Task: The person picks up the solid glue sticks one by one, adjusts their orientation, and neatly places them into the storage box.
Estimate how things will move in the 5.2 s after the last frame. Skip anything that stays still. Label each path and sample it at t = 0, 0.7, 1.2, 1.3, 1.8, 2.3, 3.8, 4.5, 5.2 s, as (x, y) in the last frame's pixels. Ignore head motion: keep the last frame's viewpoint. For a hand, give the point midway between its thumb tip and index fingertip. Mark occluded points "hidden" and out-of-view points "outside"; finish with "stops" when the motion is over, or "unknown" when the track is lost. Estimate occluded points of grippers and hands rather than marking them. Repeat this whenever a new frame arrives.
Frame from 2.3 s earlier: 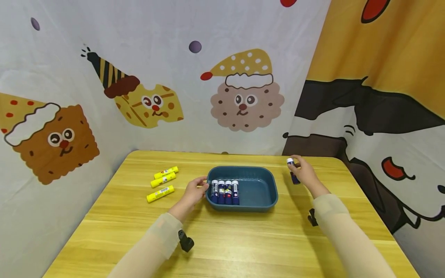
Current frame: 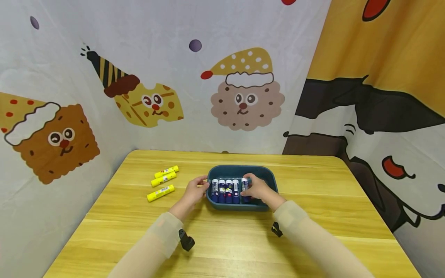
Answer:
yellow glue stick: (161, 193) (161, 193) (161, 193) (161, 193) (162, 193) (164, 192) (216, 177) (252, 188) (253, 190)
left hand: (209, 181) (210, 181) (208, 179) (205, 177) (178, 180) (170, 190) (217, 171) (255, 183) (256, 187)
right hand: (243, 186) (240, 187) (247, 181) (253, 178) (278, 176) (276, 179) stops

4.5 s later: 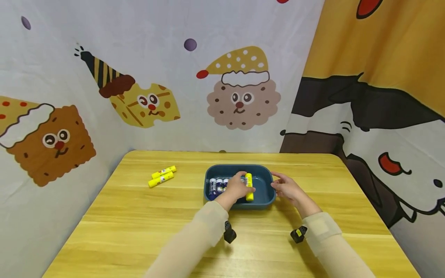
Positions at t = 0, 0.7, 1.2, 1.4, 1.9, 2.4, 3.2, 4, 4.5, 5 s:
yellow glue stick: (161, 179) (161, 179) (161, 179) (161, 179) (161, 179) (161, 179) (163, 178) (165, 179) (168, 181) (176, 172)
left hand: (252, 182) (254, 186) (253, 187) (254, 186) (250, 173) (219, 166) (171, 176) (168, 177) (169, 178) (179, 170)

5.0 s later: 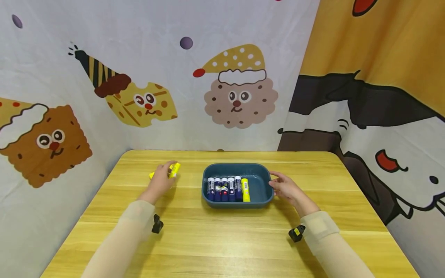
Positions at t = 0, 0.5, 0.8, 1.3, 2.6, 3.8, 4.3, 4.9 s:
yellow glue stick: (173, 172) (190, 171) (201, 170) (226, 174) (252, 186) stops
left hand: (177, 170) (190, 165) (202, 163) (229, 168) (256, 180) (256, 177) (234, 162) (186, 160)

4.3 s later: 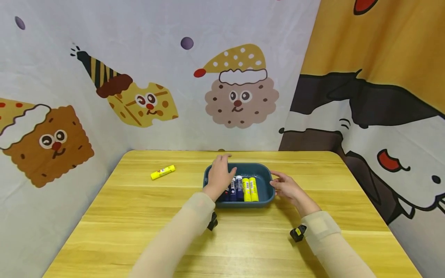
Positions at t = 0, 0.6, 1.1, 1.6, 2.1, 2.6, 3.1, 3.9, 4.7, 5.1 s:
yellow glue stick: (163, 172) (163, 172) (164, 171) (166, 172) (170, 171) (173, 170) (181, 169) (206, 165) (243, 178) (256, 185)
left hand: (235, 162) (187, 160) (171, 170) (170, 171) (168, 172) (174, 168) (182, 163) (206, 158) (245, 171) (259, 178)

